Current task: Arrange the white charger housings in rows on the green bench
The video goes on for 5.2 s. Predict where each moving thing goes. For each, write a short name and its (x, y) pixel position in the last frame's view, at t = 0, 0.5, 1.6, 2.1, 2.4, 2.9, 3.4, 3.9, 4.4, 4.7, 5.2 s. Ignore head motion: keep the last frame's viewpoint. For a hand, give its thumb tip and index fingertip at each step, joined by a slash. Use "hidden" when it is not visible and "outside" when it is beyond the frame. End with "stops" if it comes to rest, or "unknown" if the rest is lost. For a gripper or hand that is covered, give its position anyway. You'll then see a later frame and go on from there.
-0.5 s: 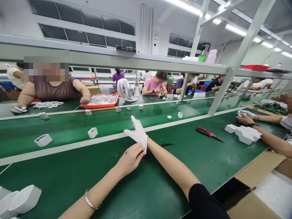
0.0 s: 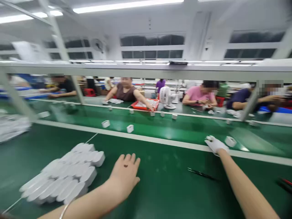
white charger housing: (98, 159) (97, 161) (174, 160) (173, 160) (172, 158) (174, 161) (174, 161) (179, 169) (181, 169) (179, 169) (178, 169)
white insert with green circuit board: (209, 139) (169, 166) (185, 163) (182, 165) (177, 160) (179, 164) (178, 164) (187, 167) (188, 167) (185, 165) (185, 166)
left hand: (134, 176)/(137, 159) (99, 162)/(97, 166) (175, 167)/(178, 151) (171, 164)/(181, 157) (175, 164)/(178, 154) (177, 167)/(182, 158) (177, 167)/(182, 159) (181, 176)/(182, 163) (181, 174)/(180, 163) stops
right hand: (205, 137)/(208, 137) (172, 164)/(171, 159) (184, 166)/(187, 157) (183, 168)/(179, 160) (183, 171)/(184, 156) (184, 171)/(181, 160) (183, 171)/(180, 161) (186, 167)/(184, 156) (192, 164)/(184, 154) (189, 164)/(182, 155) (190, 166)/(181, 154)

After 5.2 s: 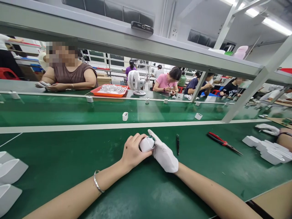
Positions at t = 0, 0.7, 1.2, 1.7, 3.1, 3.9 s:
black tweezers: (177, 145) (177, 145) (177, 145) (177, 145) (156, 138) (154, 139)
left hand: (149, 148)/(147, 139) (152, 150)/(149, 139) (150, 149)/(150, 139) (152, 150)/(154, 138) (149, 149)/(153, 142) (150, 149)/(154, 143)
right hand: (156, 138)/(149, 131) (153, 140)/(149, 136) (156, 135)/(150, 129) (153, 138)/(151, 127) (163, 138)/(159, 139) (162, 138)/(155, 139)

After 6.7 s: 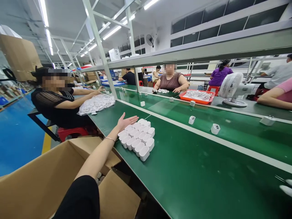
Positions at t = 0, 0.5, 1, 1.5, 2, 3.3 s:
large bunch of white charger housings: (138, 137) (138, 137) (138, 137) (138, 137) (154, 142) (154, 140)
left hand: (126, 113)/(137, 116) (131, 114)/(141, 118) (142, 116)/(152, 120) (146, 117)/(156, 120) stops

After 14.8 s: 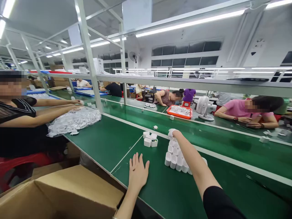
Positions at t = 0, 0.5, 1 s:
left hand: (147, 162)/(141, 155) (149, 165)/(144, 155) (138, 167)/(139, 161)
right hand: (168, 130)/(169, 129) (148, 122)/(149, 121) unknown

